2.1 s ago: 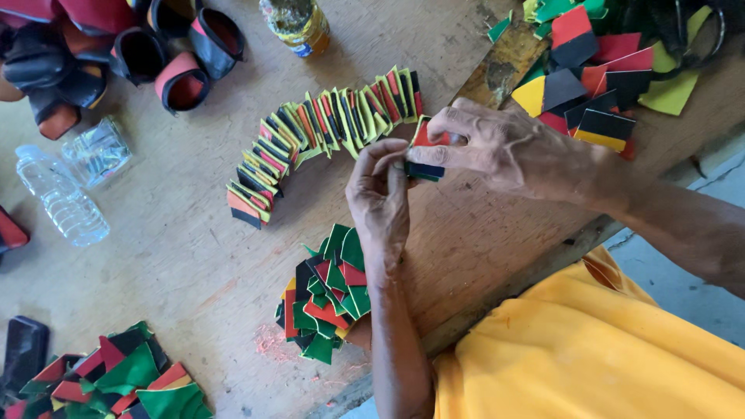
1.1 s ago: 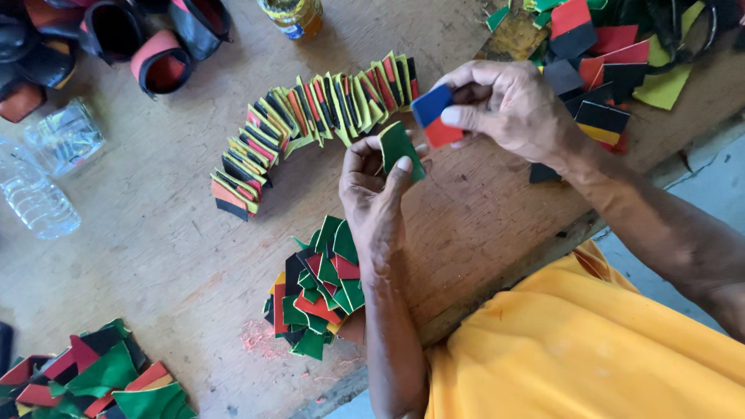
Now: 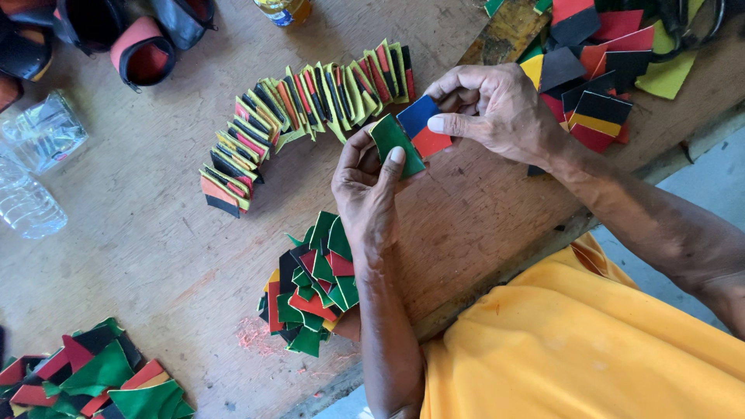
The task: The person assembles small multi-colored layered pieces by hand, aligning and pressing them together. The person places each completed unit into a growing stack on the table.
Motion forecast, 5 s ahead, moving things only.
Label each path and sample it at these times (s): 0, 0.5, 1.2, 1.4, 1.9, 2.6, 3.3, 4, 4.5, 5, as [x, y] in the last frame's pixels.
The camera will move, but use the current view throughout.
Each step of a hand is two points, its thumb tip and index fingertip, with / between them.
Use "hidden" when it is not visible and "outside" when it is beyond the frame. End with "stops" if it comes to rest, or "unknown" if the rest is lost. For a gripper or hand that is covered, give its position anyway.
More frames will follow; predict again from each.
blue and red leather piece: [424, 127] [423, 128] [421, 122] [422, 121] [422, 125] [420, 125] [424, 135] [428, 138] [431, 141] [433, 144]
right hand: [425, 123]/[418, 98] [416, 124]/[411, 99] [430, 148]/[425, 106] [428, 148]/[422, 107] [424, 150]/[420, 113] [423, 144]/[419, 124] [422, 150]/[418, 126] [419, 140]/[420, 126] stops

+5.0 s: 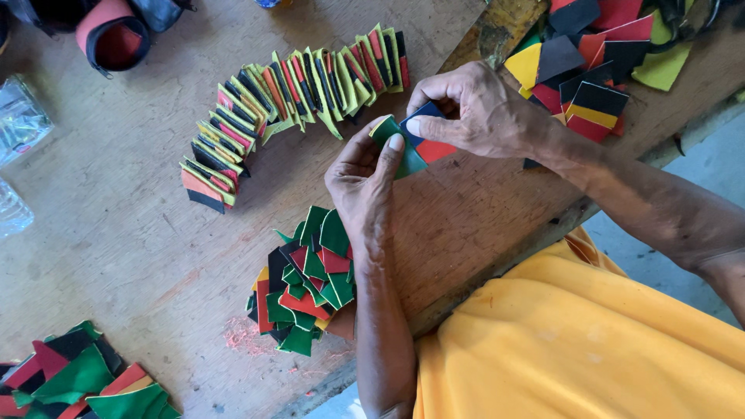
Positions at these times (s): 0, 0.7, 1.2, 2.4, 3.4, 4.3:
green leather piece: [399, 148] [408, 158] [406, 163] [410, 151] [401, 138] [408, 135]
left hand: [397, 141]/[383, 121] [396, 140]/[395, 129] [393, 143]/[392, 133] [401, 135]/[391, 123] [398, 135]/[389, 118] [420, 143]/[409, 129]
right hand: [410, 133]/[414, 117] [410, 135]/[415, 126] [402, 141]/[409, 134] [411, 133]/[416, 124] [426, 130]/[423, 123] [434, 142]/[433, 127]

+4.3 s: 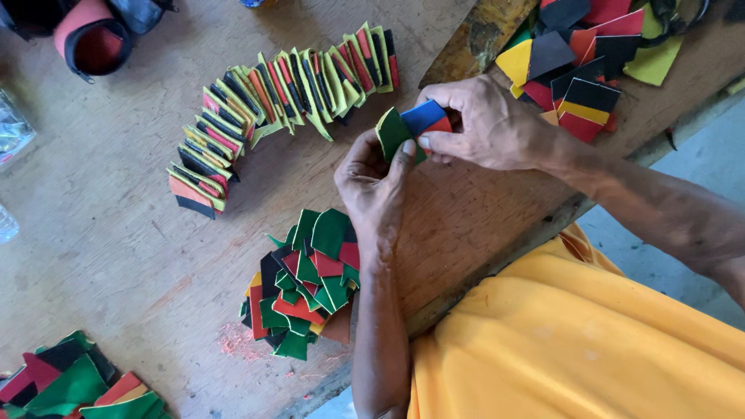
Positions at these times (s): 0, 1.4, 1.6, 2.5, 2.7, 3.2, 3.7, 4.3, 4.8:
green leather piece: [396, 135] [388, 158] [383, 156] [395, 165] [397, 161] [397, 158] [394, 157] [393, 171] [359, 243]
blue and red leather piece: [427, 122] hidden hidden [417, 151] [419, 159] [420, 143] [404, 135] [415, 154] [384, 224]
small black rubbing piece: hidden hidden hidden [432, 52] [406, 142] hidden hidden [407, 98] [436, 102]
left hand: [408, 143]/[397, 129] [417, 185]/[402, 169] [419, 185]/[403, 170] [416, 186]/[400, 168] [416, 185]/[400, 167] [417, 184]/[399, 166] [417, 184]/[401, 171] [412, 195]/[381, 160] [322, 238]/[299, 224]
right hand: [423, 141]/[421, 127] [408, 151]/[417, 145] [408, 153]/[417, 147] [432, 55]/[446, 48] [404, 156]/[424, 139] [443, 145]/[454, 134] [430, 168]/[437, 162] [412, 110]/[427, 90] [408, 189]/[390, 177]

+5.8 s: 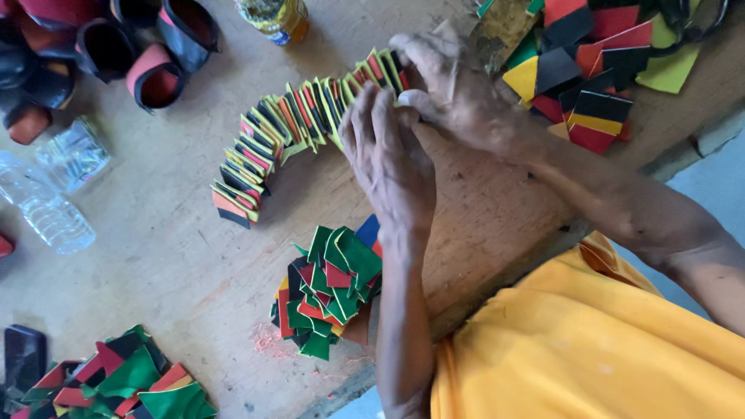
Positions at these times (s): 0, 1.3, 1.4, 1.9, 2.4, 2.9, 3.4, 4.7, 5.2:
green leather piece: hidden [393, 148] [404, 162] [409, 172] [408, 154] [412, 168] [392, 165] [394, 155] [394, 154]
black and red leather piece: [405, 76] [401, 119] [410, 133] [413, 145] [432, 147] [435, 130] [443, 133] [425, 141] [425, 141]
left hand: [402, 117]/[386, 89] [372, 119]/[381, 97] [381, 140]/[379, 117] [392, 158]/[380, 138] [403, 171]/[391, 144] [408, 176]/[400, 153] [391, 165]/[373, 144] [396, 164]/[388, 143] [397, 164]/[388, 143]
right hand: [402, 91]/[401, 39] [427, 139]/[405, 129] [425, 148]/[398, 135] [423, 163]/[388, 147] [429, 163]/[418, 141] [428, 143]/[424, 139] [435, 149]/[425, 123] [429, 156]/[412, 122] [429, 158]/[411, 123]

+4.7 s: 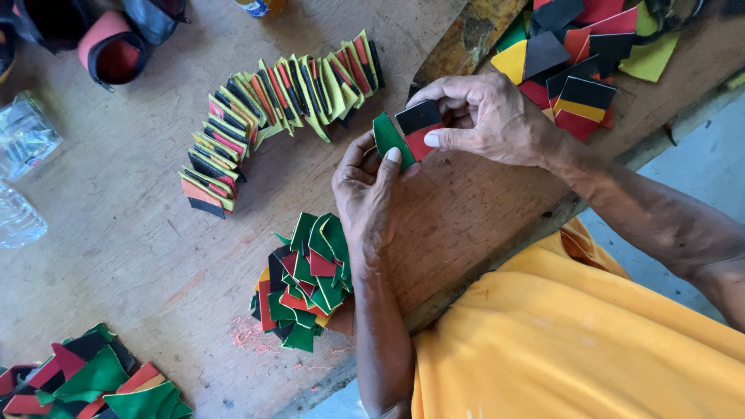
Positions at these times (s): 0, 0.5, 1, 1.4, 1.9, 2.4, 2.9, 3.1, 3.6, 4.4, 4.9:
black and red leather piece: [421, 128] [421, 127] [424, 124] [423, 120] [422, 124] [420, 116] [419, 112] [420, 118] [420, 121] [420, 124] [427, 136]
right hand: [431, 142]/[414, 106] [431, 144]/[412, 107] [425, 159]/[411, 104] [420, 157]/[409, 102] [417, 157]/[410, 115] [420, 147]/[418, 124] [420, 143]/[413, 113] [418, 143]/[418, 119] [416, 135]/[413, 112] [411, 143]/[412, 117] [417, 141]/[412, 121]

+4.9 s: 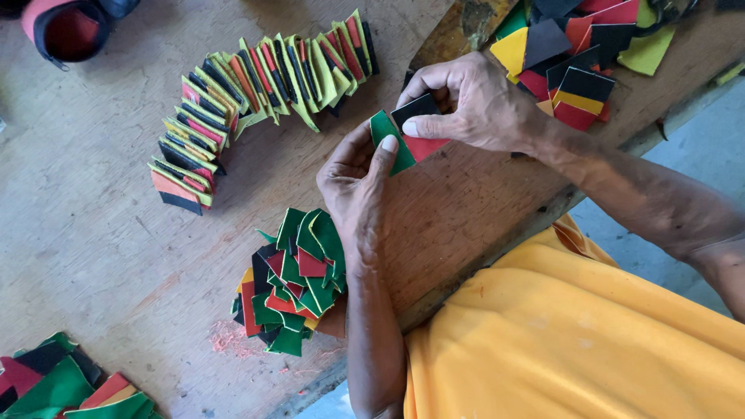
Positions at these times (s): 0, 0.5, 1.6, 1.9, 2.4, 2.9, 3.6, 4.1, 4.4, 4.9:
green leather piece: [391, 142] [390, 142] [390, 144] [391, 146] [394, 148] [398, 154] [399, 162] [403, 159] [403, 159] [410, 166]
black and red leather piece: [420, 127] [418, 125] [416, 128] [421, 134] [423, 138] [421, 144] [426, 150] [429, 146] stops
left hand: [391, 142]/[375, 119] [391, 141]/[374, 119] [392, 144]/[375, 119] [394, 148]/[382, 123] [388, 141]/[384, 128] [393, 147]/[389, 133] [390, 145]/[386, 134] [393, 141]/[391, 127] [391, 142]/[389, 130] [397, 145]/[393, 136]
right hand: [410, 132]/[404, 111] [408, 130]/[400, 106] [403, 134]/[397, 111] [405, 136]/[401, 111] [403, 127]/[405, 119] [395, 134]/[401, 124] [403, 133]/[408, 130] [409, 129]/[405, 129] [414, 136]/[412, 131] [408, 138]/[413, 134]

